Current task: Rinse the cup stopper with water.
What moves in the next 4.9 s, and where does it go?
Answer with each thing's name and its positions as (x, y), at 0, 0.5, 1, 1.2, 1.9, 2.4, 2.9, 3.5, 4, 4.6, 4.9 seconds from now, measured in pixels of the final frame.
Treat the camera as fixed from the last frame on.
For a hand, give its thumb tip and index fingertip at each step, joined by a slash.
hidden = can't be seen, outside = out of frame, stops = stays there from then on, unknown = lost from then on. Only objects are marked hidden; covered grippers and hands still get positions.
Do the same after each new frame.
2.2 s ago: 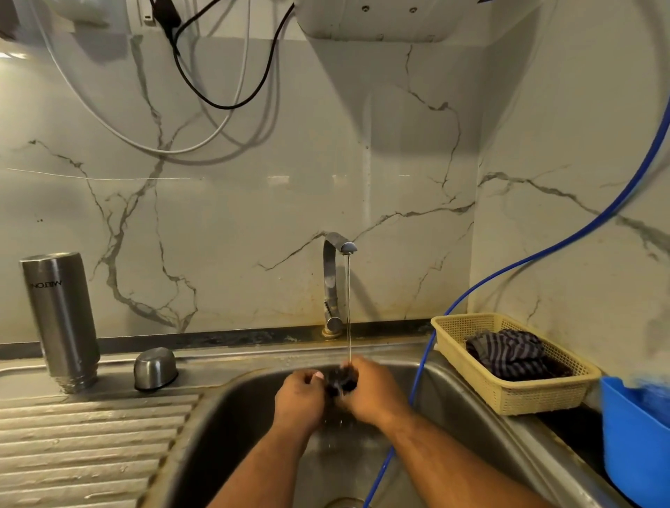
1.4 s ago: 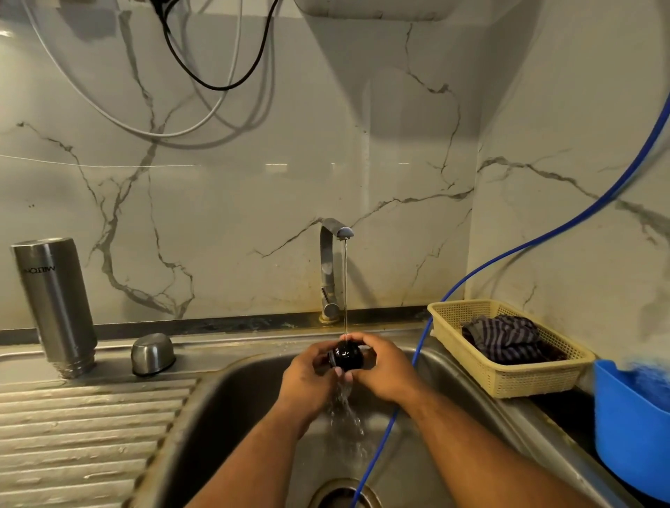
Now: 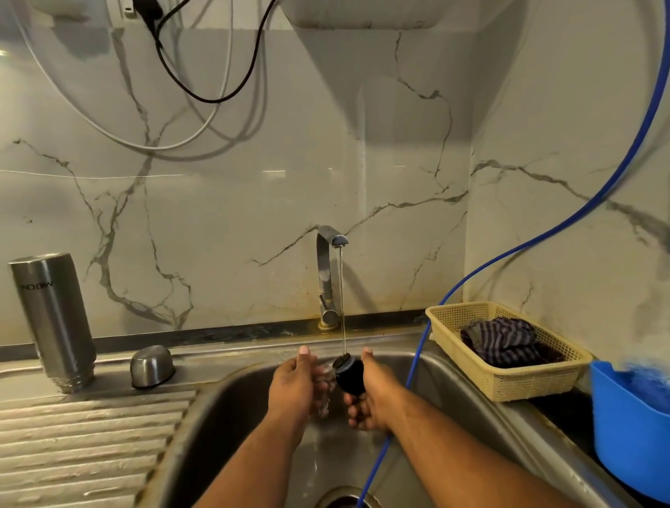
black thermos stopper: (350, 374) (356, 384) (350, 356) (353, 358) (383, 399) (333, 411) (240, 375) (102, 384) (103, 387) stops
left hand: (303, 347)/(318, 358) (311, 358)/(324, 369) (315, 365)/(326, 380) (305, 367)/(317, 380) (306, 381)/(312, 372) (327, 453)/(311, 372) (266, 390)/(253, 356) (127, 390)/(93, 375) (173, 354)/(144, 323) (339, 394)/(331, 362) (348, 395)/(345, 364)
right hand: (365, 348)/(337, 389) (349, 353)/(359, 379) (329, 350)/(347, 347) (347, 364)/(355, 366) (365, 396)/(389, 395) (317, 390)/(341, 384) (270, 411)/(289, 378) (267, 442)/(268, 409) (283, 427)/(286, 398) (345, 375)/(349, 377) (354, 366)/(357, 367)

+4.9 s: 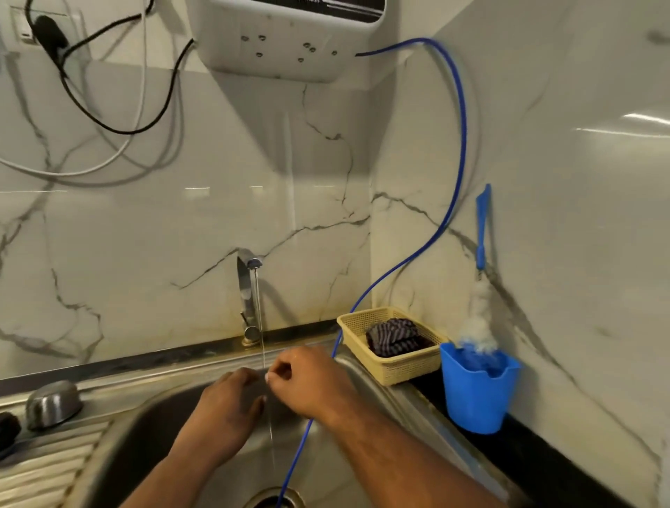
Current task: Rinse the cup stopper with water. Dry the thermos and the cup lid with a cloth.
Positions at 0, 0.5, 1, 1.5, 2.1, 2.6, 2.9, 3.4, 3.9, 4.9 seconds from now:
purple checked cloth: (394, 336) (394, 336) (394, 336) (394, 336) (396, 341) (390, 306) (384, 252) (286, 347) (245, 411) (287, 395)
left hand: (264, 398)/(262, 372) (268, 409)/(262, 383) (209, 432)/(210, 421) (226, 419)/(227, 419) (269, 405)/(270, 390) (265, 401)/(266, 384) (266, 386)/(266, 365) (267, 333)/(262, 338) (243, 359)/(253, 372) (274, 398)/(252, 351)
right hand: (267, 370)/(270, 372) (295, 361)/(293, 366) (204, 342)/(212, 339) (196, 326)/(198, 322) (396, 352)/(376, 342) (398, 277)/(392, 273) (392, 202)/(393, 200) (271, 280)/(263, 270) (265, 336)/(275, 338) (286, 331)/(272, 347)

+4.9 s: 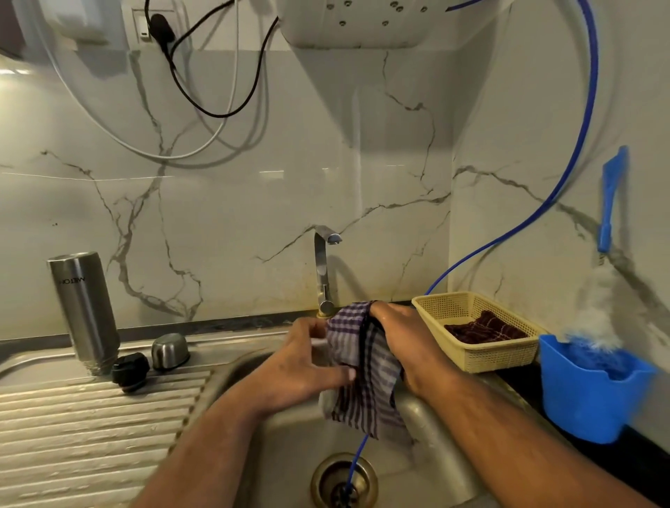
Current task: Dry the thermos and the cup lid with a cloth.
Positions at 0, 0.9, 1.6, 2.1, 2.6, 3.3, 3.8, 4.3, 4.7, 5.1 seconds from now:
purple checked cloth: (364, 369) (352, 388) (347, 388) (340, 366) (312, 395) (322, 321) (296, 359) (293, 363) (305, 351) (361, 300)
steel thermos: (85, 312) (85, 312) (85, 312) (85, 312) (85, 312) (85, 312) (85, 312) (80, 301) (158, 266) (283, 344)
left hand: (357, 370)/(334, 323) (332, 342)/(336, 342) (321, 320)/(328, 316) (355, 372)/(352, 354) (326, 356)/(334, 365) (247, 299)/(265, 318) (118, 311)/(29, 303) (116, 313)/(71, 307) (191, 263)/(172, 265) (256, 311)/(291, 333)
right hand: (367, 307)/(353, 321) (357, 327)/(361, 318) (331, 317)/(335, 308) (354, 310)/(346, 292) (317, 378)/(310, 315) (344, 297)/(319, 296) (326, 312)/(292, 325) (323, 315)/(292, 326) (331, 306)/(301, 322) (354, 263)/(361, 250)

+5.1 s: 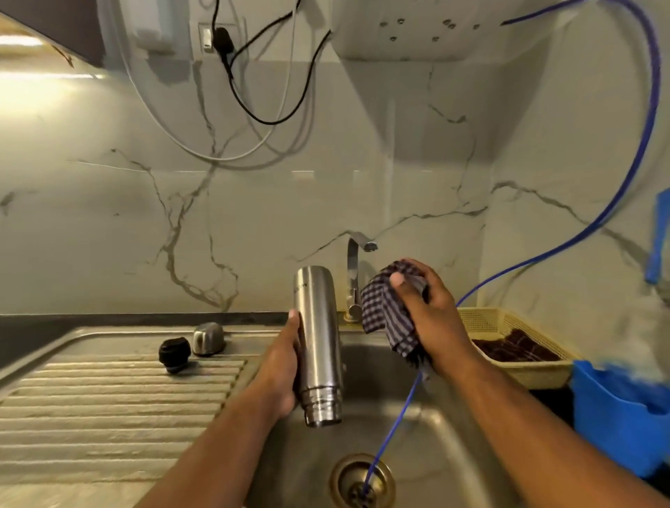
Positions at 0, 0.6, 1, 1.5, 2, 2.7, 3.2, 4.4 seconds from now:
purple checked cloth: (396, 309) (347, 362) (364, 329) (390, 336) (342, 380) (364, 358) (360, 369) (346, 394)
steel thermos: (318, 344) (331, 359) (333, 360) (346, 374) (326, 355) (333, 364) (326, 354) (326, 365)
left hand: (296, 310)/(324, 334) (322, 319)/(354, 347) (330, 321)/(353, 346) (350, 330)/(366, 359) (310, 308)/(342, 332) (343, 324)/(358, 341) (332, 314)/(353, 335) (318, 323)/(354, 345)
right hand: (392, 274)/(398, 261) (344, 383)/(323, 348) (345, 361)/(338, 321) (369, 329)/(376, 286) (356, 394)/(312, 371) (354, 361)/(340, 322) (355, 370)/(329, 339) (356, 390)/(316, 372)

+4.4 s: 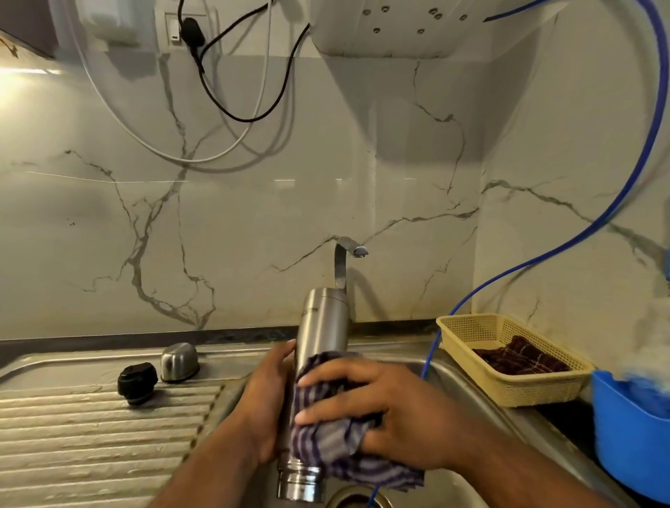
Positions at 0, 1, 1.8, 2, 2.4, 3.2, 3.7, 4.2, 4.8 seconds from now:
purple checked cloth: (340, 427) (362, 426) (392, 360) (390, 364) (389, 369) (361, 436) (351, 428) (364, 406) (387, 352)
steel thermos: (314, 392) (309, 389) (338, 404) (333, 404) (332, 405) (322, 401) (320, 396) (321, 402) (341, 408)
left hand: (304, 341)/(346, 364) (306, 330)/(338, 361) (335, 345)/(365, 388) (335, 347)/(361, 395) (327, 349)/(360, 381) (333, 345)/(358, 379) (323, 347)/(351, 377) (314, 345)/(344, 378) (338, 345)/(368, 389)
right hand: (351, 420)/(302, 403) (351, 418)/(318, 386) (387, 347)/(358, 314) (386, 355)/(356, 322) (370, 351)/(356, 315) (354, 418)/(314, 391) (354, 407)/(313, 385) (361, 386)/(328, 359) (382, 336)/(367, 303)

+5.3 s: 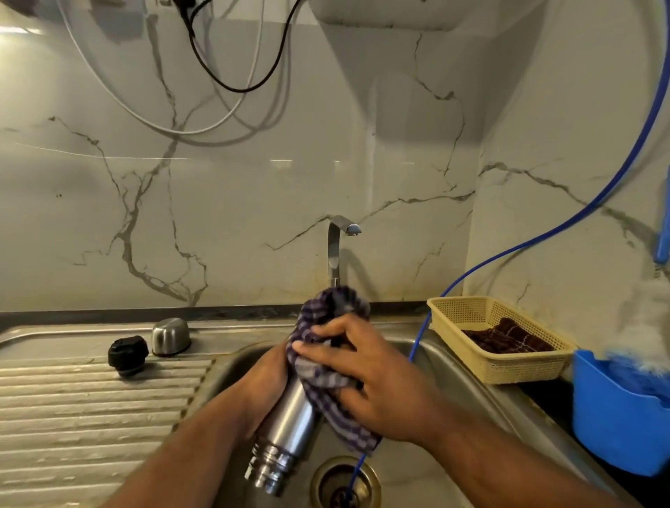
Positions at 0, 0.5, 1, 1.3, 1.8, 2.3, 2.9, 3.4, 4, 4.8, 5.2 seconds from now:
purple checked cloth: (333, 364) (339, 357) (335, 362) (306, 392) (334, 344) (367, 344) (357, 349) (377, 339) (391, 347) (374, 345) (376, 373)
steel thermos: (304, 396) (315, 381) (316, 362) (307, 361) (318, 368) (330, 392) (318, 375) (325, 354) (321, 351) (312, 347) (304, 338)
left hand: (313, 332)/(337, 359) (314, 324)/(339, 353) (308, 321)/(331, 348) (295, 313)/(336, 342) (304, 306)/(345, 342) (346, 321)/(361, 340) (369, 404)/(339, 327) (349, 395)/(342, 321) (335, 382)/(344, 308) (335, 382)/(333, 310) (318, 377)/(335, 312)
right hand: (334, 376)/(296, 347) (339, 355)/(309, 332) (343, 361)/(308, 340) (319, 401)/(273, 386) (345, 345)/(310, 324) (337, 355)/(324, 330) (353, 356)/(325, 338) (359, 308)/(352, 275) (389, 284)/(362, 300) (367, 305)/(358, 297) (389, 286)/(356, 316)

